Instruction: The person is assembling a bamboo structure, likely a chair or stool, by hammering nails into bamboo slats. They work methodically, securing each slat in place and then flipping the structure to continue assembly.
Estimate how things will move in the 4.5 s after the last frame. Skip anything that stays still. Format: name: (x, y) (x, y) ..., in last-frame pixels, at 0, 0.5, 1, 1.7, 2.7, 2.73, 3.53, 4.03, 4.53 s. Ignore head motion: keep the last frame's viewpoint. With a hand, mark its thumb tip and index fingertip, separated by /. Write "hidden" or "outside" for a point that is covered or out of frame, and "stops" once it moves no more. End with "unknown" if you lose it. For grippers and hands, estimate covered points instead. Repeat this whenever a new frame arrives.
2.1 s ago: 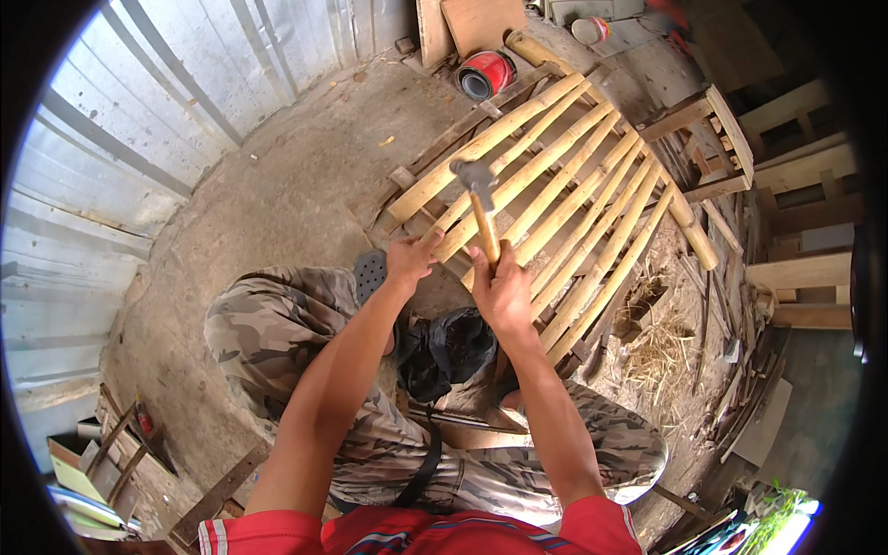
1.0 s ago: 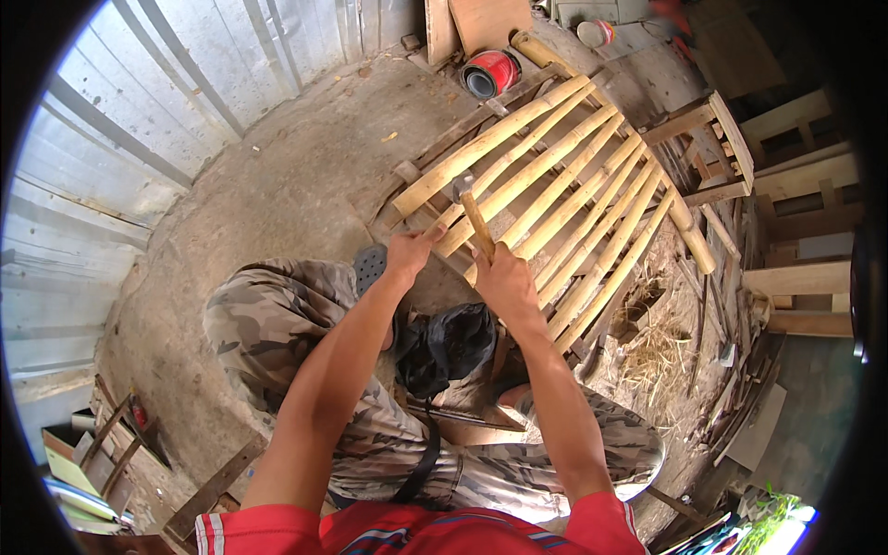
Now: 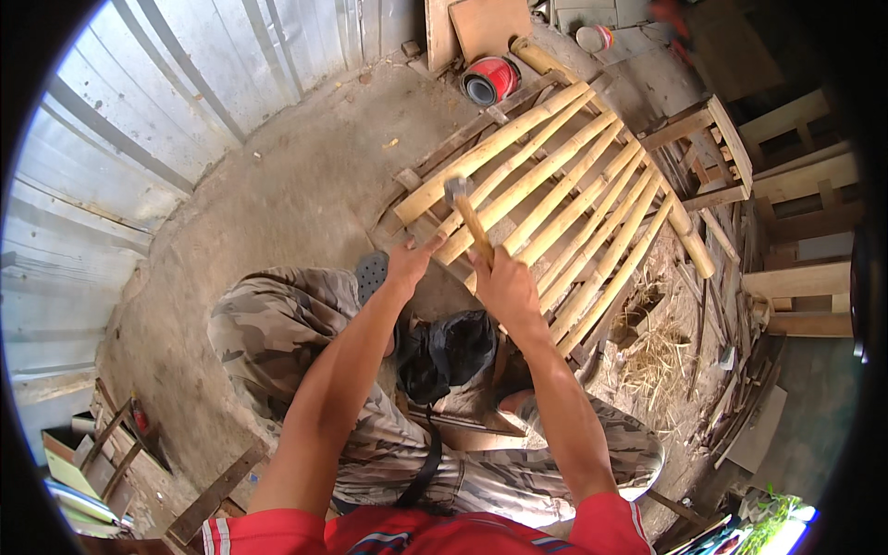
claw hammer with wooden handle: (472, 223) (521, 247) (515, 261) (508, 268) (511, 269) (504, 261) (513, 237) (477, 259) (478, 272)
left hand: (443, 232)/(409, 236) (446, 237)/(431, 229) (454, 230)/(452, 223) (445, 232)/(446, 221) (440, 239)/(437, 235) stops
right hand: (474, 255)/(493, 258) (514, 273)/(530, 289) (518, 284)/(537, 291) (521, 281)/(545, 261) (519, 255)/(539, 227) (518, 251)/(539, 224) (515, 256)/(503, 279) (476, 269)/(451, 286) (479, 277)/(450, 286)

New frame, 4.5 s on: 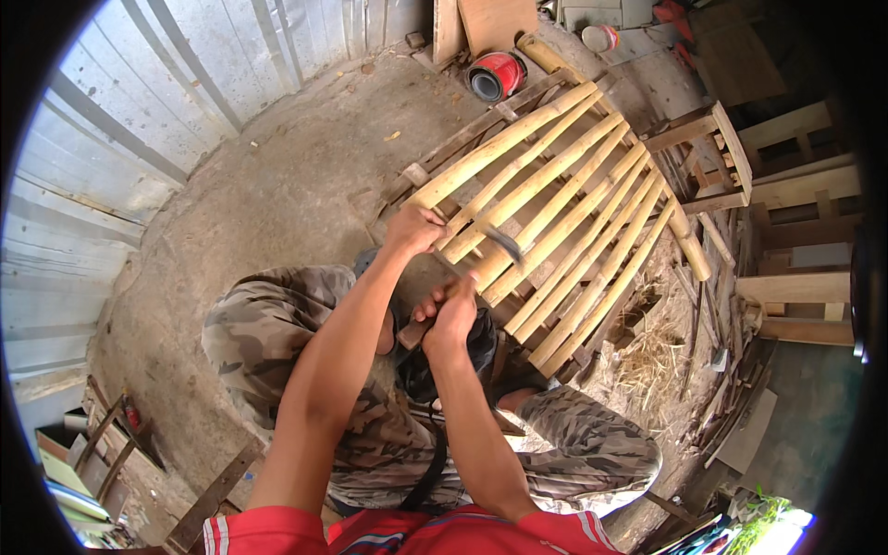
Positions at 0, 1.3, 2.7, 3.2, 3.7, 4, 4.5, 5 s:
claw hammer with wooden handle: (483, 272) (498, 264) (523, 247) (519, 229) (509, 238) (515, 234) (518, 232) (498, 243)
right hand: (484, 277)/(455, 286) (497, 275)/(470, 292) (533, 252)/(552, 231) (528, 247)/(549, 227) (519, 255)/(541, 237) (523, 244)/(538, 237) (524, 236)/(512, 260) (510, 247)/(498, 271)

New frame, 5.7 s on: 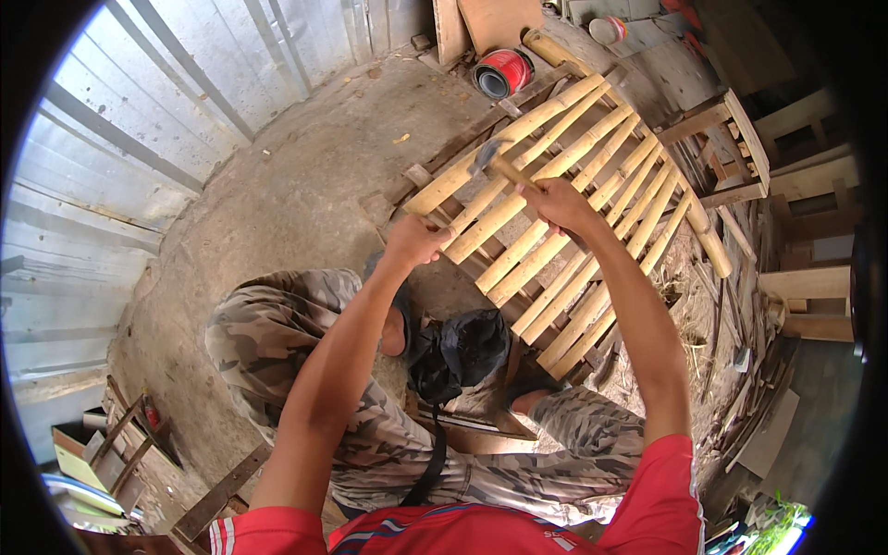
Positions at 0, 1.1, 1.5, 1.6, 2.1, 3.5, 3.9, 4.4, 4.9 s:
claw hammer with wooden handle: (513, 175) (504, 179) (502, 172) (506, 166) (522, 193) (501, 191) (491, 202) (495, 174) (496, 177)
left hand: (455, 232)/(437, 240) (456, 234)/(437, 241) (454, 233)/(438, 240) (454, 233)/(438, 240) (453, 233)/(433, 244) (452, 230)/(438, 254) (452, 232)/(423, 256) stops
right hand: (519, 191)/(534, 213) (515, 194)/(528, 198) (519, 187)/(538, 193) (518, 188)/(537, 197) (522, 216)/(534, 228) (506, 230)/(521, 215) (501, 241)/(518, 232) (503, 213)/(522, 209) (502, 222)/(519, 220)

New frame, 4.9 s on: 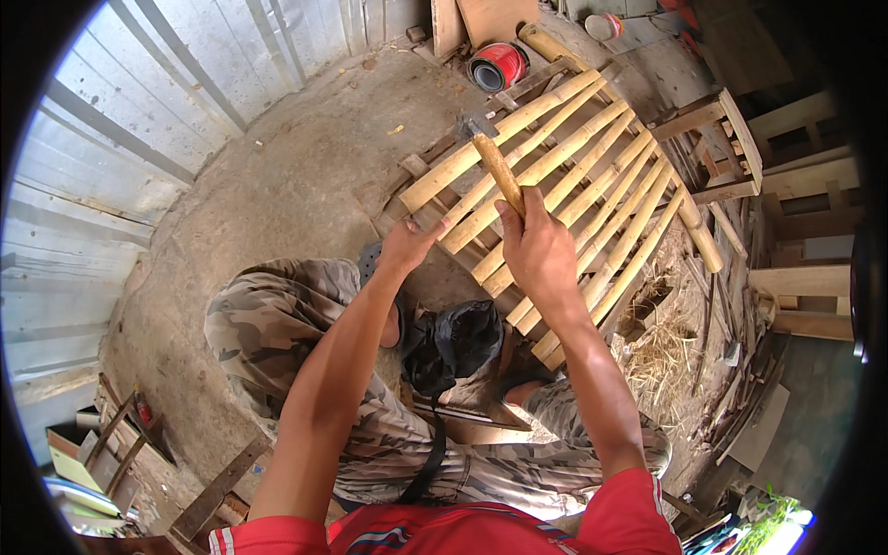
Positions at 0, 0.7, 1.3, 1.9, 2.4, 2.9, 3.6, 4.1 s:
claw hammer with wooden handle: (498, 168) (497, 210) (491, 176) (514, 192) (507, 216) (498, 261) (500, 235) (527, 237)
left hand: (450, 222)/(417, 244) (450, 221)/(413, 245) (442, 220)/(408, 240) (442, 221)/(410, 245) (447, 222)/(411, 250) (434, 224)/(414, 240) (435, 221)/(423, 232) (438, 215)/(465, 233)
right hand: (503, 213)/(520, 211) (505, 228)/(522, 231) (503, 212)/(522, 216) (508, 226)/(524, 228) (520, 231)/(539, 221) (508, 266)/(531, 241) (509, 250)/(533, 244) (526, 258)/(533, 277)

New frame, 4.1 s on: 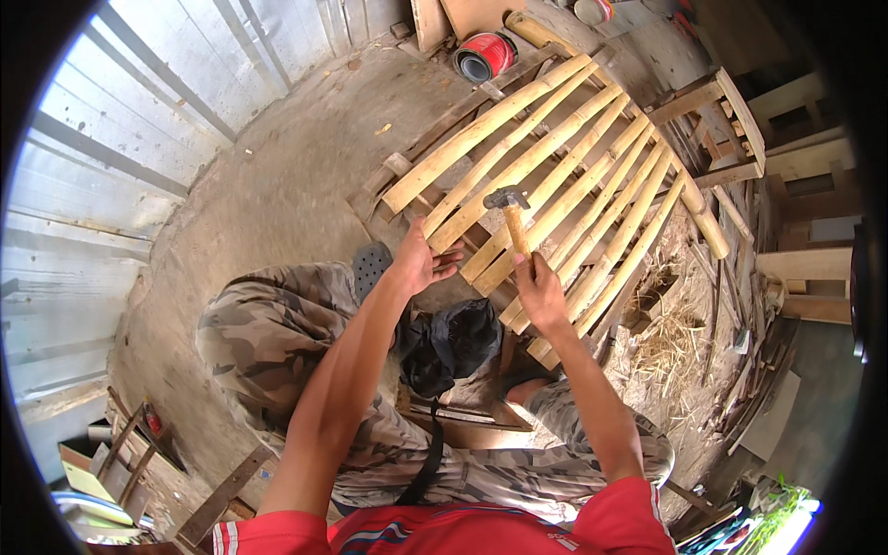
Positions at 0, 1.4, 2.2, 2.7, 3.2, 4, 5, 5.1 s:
claw hammer with wooden handle: (516, 232) (506, 225) (484, 251) (497, 216) (495, 204) (493, 237) (472, 244) (474, 242)
left hand: (425, 215)/(454, 231) (423, 210)/(440, 232) (423, 225)/(428, 236) (422, 223)/(426, 240) (425, 222)/(428, 236) (435, 216)/(439, 236) (432, 227)/(431, 238) (432, 228)/(435, 232)
right hand: (516, 254)/(525, 273) (510, 249)/(531, 256) (501, 248)/(524, 230) (500, 241)/(515, 244) (490, 242)/(501, 247) (461, 265)/(470, 272) (495, 270)/(504, 252) (500, 267)/(504, 245)

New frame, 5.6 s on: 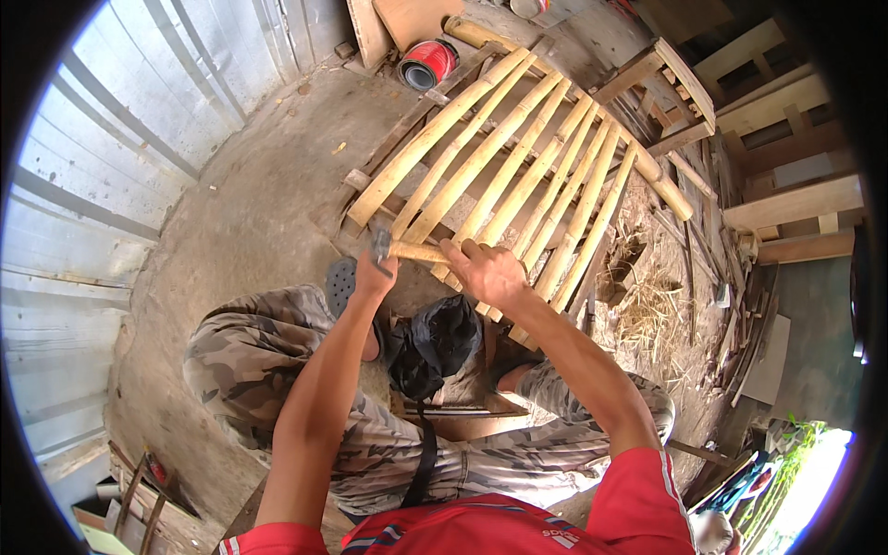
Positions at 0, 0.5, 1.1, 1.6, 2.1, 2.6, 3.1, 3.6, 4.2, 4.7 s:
claw hammer with wooden handle: (416, 253) (417, 248) (442, 229) (436, 231) (439, 229) (439, 221) (517, 269) (600, 310) (619, 356) (575, 385)
left hand: (390, 239)/(392, 244) (383, 240)/(384, 245) (391, 228)/(393, 246) (391, 228)/(392, 248) (394, 226)/(399, 245) (391, 225)/(397, 247) (437, 230)/(410, 192) (439, 232)/(397, 192) (498, 310)/(492, 269) (508, 318)/(499, 276)
right hand: (462, 261)/(453, 239) (454, 256)/(449, 235) (446, 255)/(458, 255) (433, 262)/(449, 262) (432, 258)/(448, 254) (431, 253)/(449, 250) (517, 299)/(527, 303) (603, 340)/(605, 342) (625, 391)/(633, 381) (588, 412)/(595, 401)

